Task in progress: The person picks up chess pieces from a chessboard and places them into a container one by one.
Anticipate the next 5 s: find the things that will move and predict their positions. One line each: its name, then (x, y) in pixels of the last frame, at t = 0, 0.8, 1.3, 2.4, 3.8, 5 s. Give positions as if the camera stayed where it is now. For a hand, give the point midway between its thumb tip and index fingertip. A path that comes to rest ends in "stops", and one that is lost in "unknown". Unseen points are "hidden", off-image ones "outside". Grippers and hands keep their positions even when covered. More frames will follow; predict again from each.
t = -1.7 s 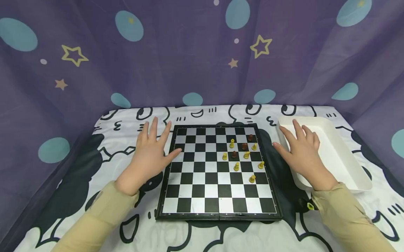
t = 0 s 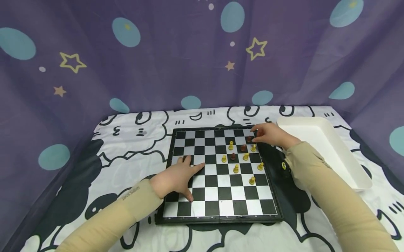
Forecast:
dark red chess pawn: (249, 139) (250, 138) (249, 139) (251, 134) (291, 120) (290, 131)
right hand: (247, 136) (245, 140) (243, 140) (244, 137) (284, 122) (283, 131)

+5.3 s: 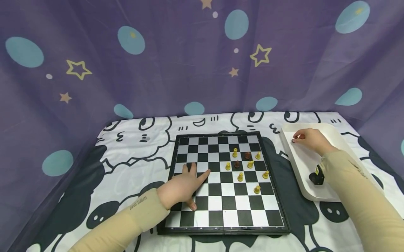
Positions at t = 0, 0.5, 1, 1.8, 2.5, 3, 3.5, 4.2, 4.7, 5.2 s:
right hand: (288, 139) (289, 143) (293, 142) (288, 138) (273, 141) (258, 146) (252, 152) (252, 156) stops

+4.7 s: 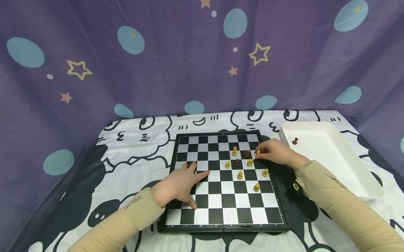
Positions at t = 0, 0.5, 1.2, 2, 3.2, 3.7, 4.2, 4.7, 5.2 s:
yellow chess pawn: (258, 153) (258, 152) (260, 150) (268, 144) (297, 133) (307, 136) (307, 140) (303, 142) (303, 142)
right hand: (251, 155) (251, 155) (252, 152) (262, 146) (289, 133) (298, 136) (299, 141) (297, 143) (295, 144)

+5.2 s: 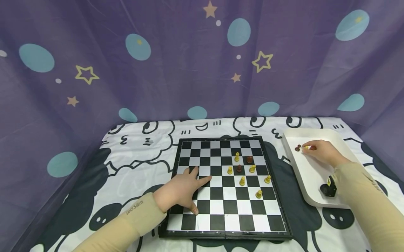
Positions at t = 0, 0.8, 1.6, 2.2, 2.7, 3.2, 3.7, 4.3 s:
right hand: (298, 149) (298, 149) (298, 146) (292, 144) (287, 147) (277, 152) (267, 164) (261, 176)

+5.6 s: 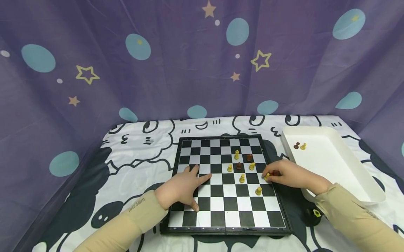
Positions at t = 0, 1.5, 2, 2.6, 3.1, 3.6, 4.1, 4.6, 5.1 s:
yellow chess pawn: (267, 176) (270, 170) (274, 164) (280, 157) (286, 155) (310, 143) (317, 142) (315, 143) (311, 145)
right hand: (261, 179) (263, 170) (268, 164) (275, 156) (283, 155) (306, 145) (311, 143) (308, 144) (305, 146)

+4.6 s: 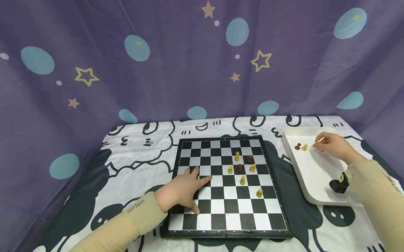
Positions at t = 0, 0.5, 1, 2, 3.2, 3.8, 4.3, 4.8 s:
right hand: (309, 145) (307, 146) (306, 148) (309, 146) (292, 145) (266, 147) (253, 150) (249, 154)

